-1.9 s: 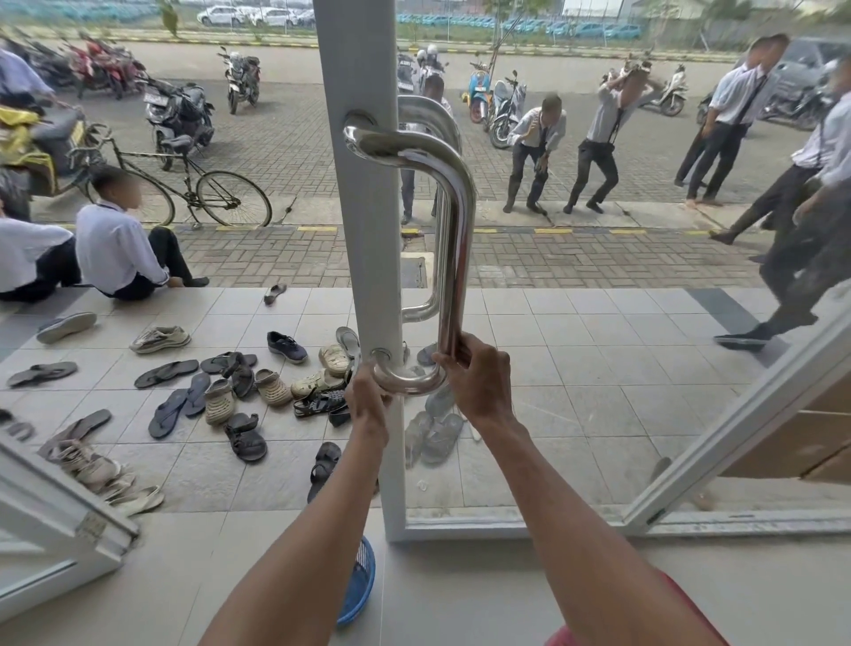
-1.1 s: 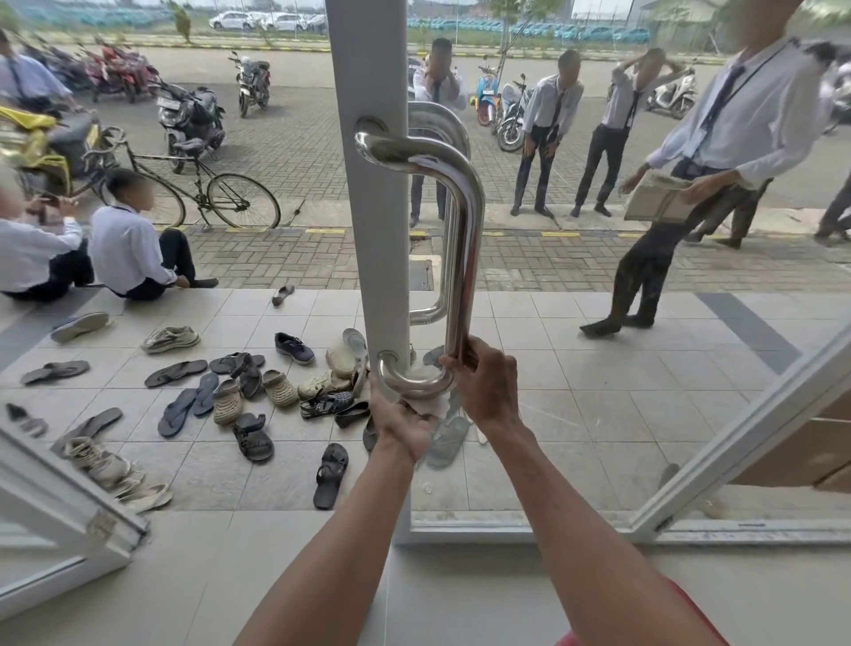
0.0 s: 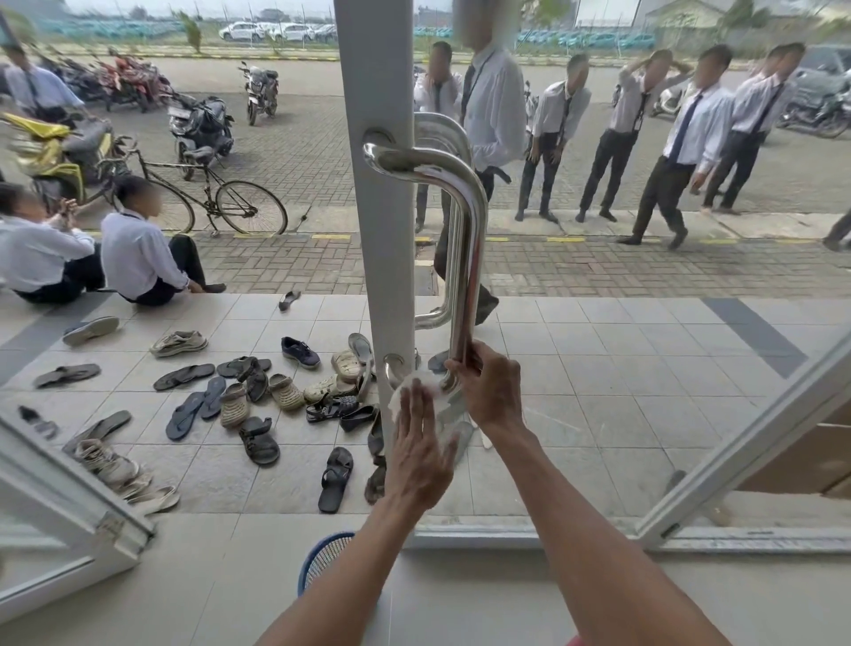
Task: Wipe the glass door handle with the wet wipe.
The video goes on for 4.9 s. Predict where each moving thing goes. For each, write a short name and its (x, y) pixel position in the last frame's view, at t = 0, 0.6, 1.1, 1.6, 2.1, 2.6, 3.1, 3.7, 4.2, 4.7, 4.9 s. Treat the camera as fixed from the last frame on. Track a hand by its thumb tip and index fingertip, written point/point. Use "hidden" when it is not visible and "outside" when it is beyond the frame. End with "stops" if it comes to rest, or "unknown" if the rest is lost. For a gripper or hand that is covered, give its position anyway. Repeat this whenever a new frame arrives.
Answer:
white wet wipe: (423, 397) hidden hidden hidden outside outside outside outside (416, 533) (420, 417) (446, 402)
left hand: (451, 434)/(416, 389) (407, 436)/(391, 374) (403, 430)/(406, 378) (397, 437)/(405, 379) (390, 605)/(388, 548) outside outside outside (389, 519)/(392, 475) (377, 414)/(390, 363) (378, 409)/(394, 363)
right hand: (444, 360)/(451, 354) (444, 360)/(451, 350) (445, 360)/(453, 350) (447, 368)/(458, 354) (453, 560)/(475, 540) outside outside outside (431, 513)/(425, 518) (411, 409)/(417, 403) (442, 398)/(447, 394)

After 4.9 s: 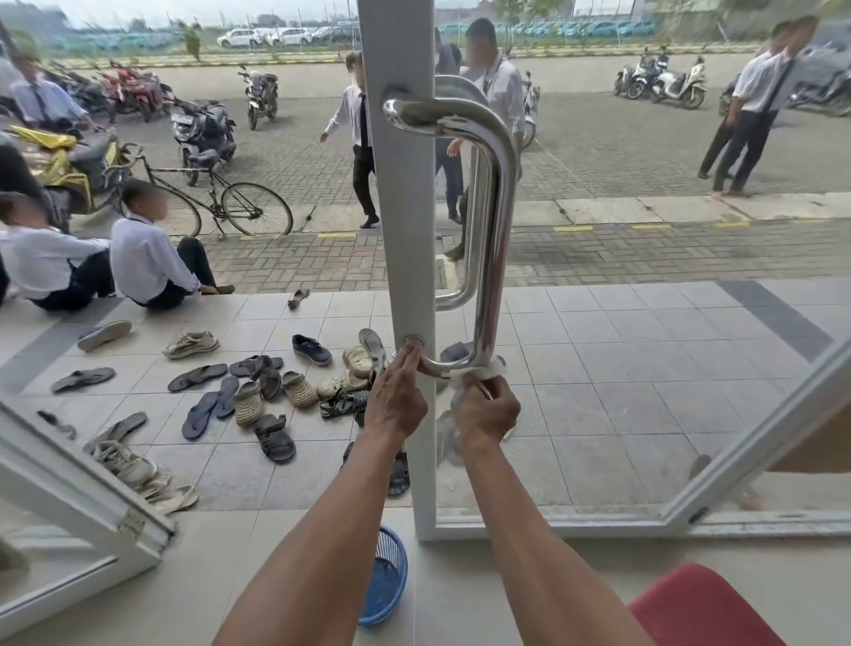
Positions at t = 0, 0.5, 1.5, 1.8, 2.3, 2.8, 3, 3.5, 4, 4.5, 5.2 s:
white wet wipe: (479, 373) (478, 363) (482, 342) (495, 256) (494, 272) (491, 301) (495, 243) (490, 79) (407, 45) (384, 39) (392, 22)
left hand: (402, 390)/(416, 343) (402, 382)/(425, 351) (414, 385)/(423, 354) (421, 383)/(423, 365) (425, 388)/(426, 364) (427, 393)/(426, 362) (429, 392)/(421, 350) (431, 392)/(424, 353) (411, 330)/(421, 255) (413, 334)/(410, 241) (416, 320)/(406, 231)
right hand: (467, 377)/(472, 373) (463, 359)/(472, 362) (465, 348)/(487, 349) (469, 270)/(500, 266) (469, 280)/(495, 282) (466, 312)/(485, 317) (467, 257)/(491, 266) (464, 138)/(496, 110) (418, 129)/(433, 114) (413, 102)/(404, 102) (414, 100)/(412, 124)

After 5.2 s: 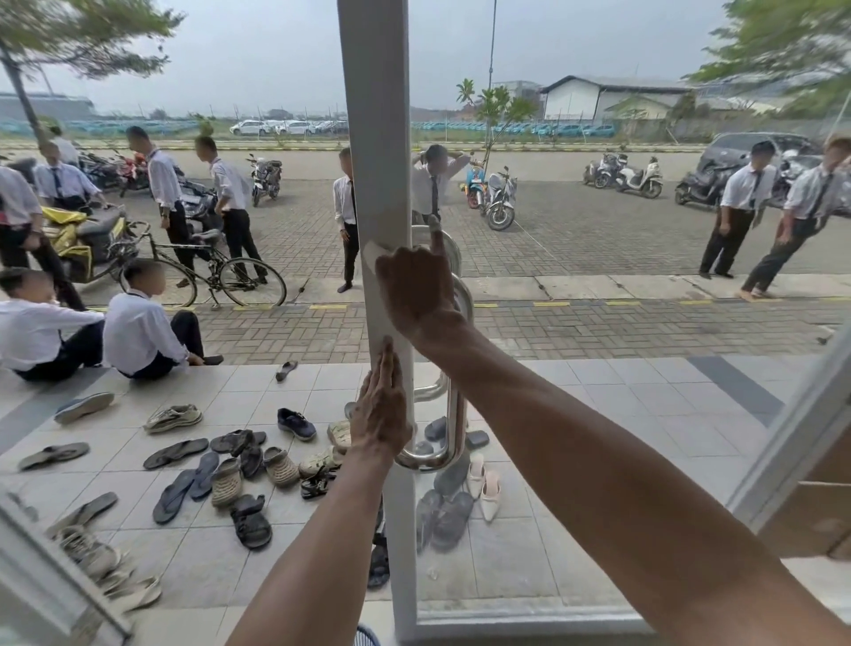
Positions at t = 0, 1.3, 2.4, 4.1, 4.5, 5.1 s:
white wet wipe: (375, 256) (457, 383) (434, 461) hidden (389, 439) (401, 451)
left hand: (395, 420)/(387, 346) (385, 423)/(386, 358) (435, 474)/(439, 480) unknown
right hand: (393, 265)/(392, 278) (441, 378)/(456, 377) (437, 472)/(442, 463) (440, 413)/(443, 404) (444, 409)/(448, 406) (438, 418)/(448, 413)

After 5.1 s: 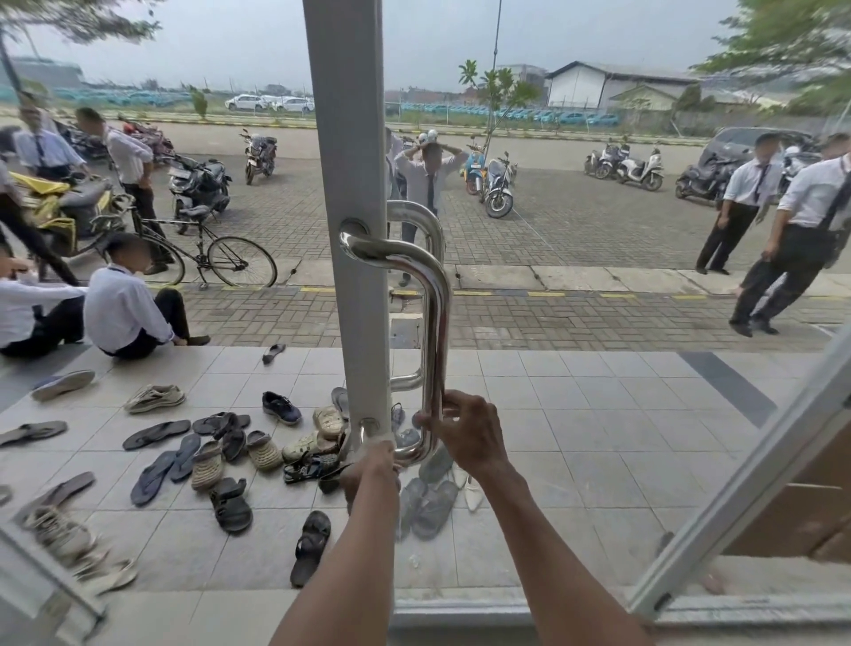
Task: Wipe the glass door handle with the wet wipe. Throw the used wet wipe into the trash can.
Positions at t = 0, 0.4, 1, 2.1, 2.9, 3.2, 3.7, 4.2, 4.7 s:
white wet wipe: (376, 442) (425, 451) (418, 454) (431, 412) (429, 284) (390, 262) (327, 315) (273, 359) (228, 397)
left hand: (398, 452)/(398, 456) (421, 441)/(436, 451) (413, 434)/(422, 453) (352, 421)/(365, 361) (341, 393)/(355, 343) (347, 385)/(359, 338) (334, 368)/(350, 321) (279, 387)/(292, 352) (182, 475)/(186, 443)
right hand: (410, 412)/(423, 406) (432, 455)/(436, 458) (421, 445)/(422, 463) (419, 405)/(426, 407) (420, 275)/(439, 261) (385, 258)/(400, 237) (326, 208)/(331, 225) (301, 233)/(298, 240) (222, 404)/(230, 404)

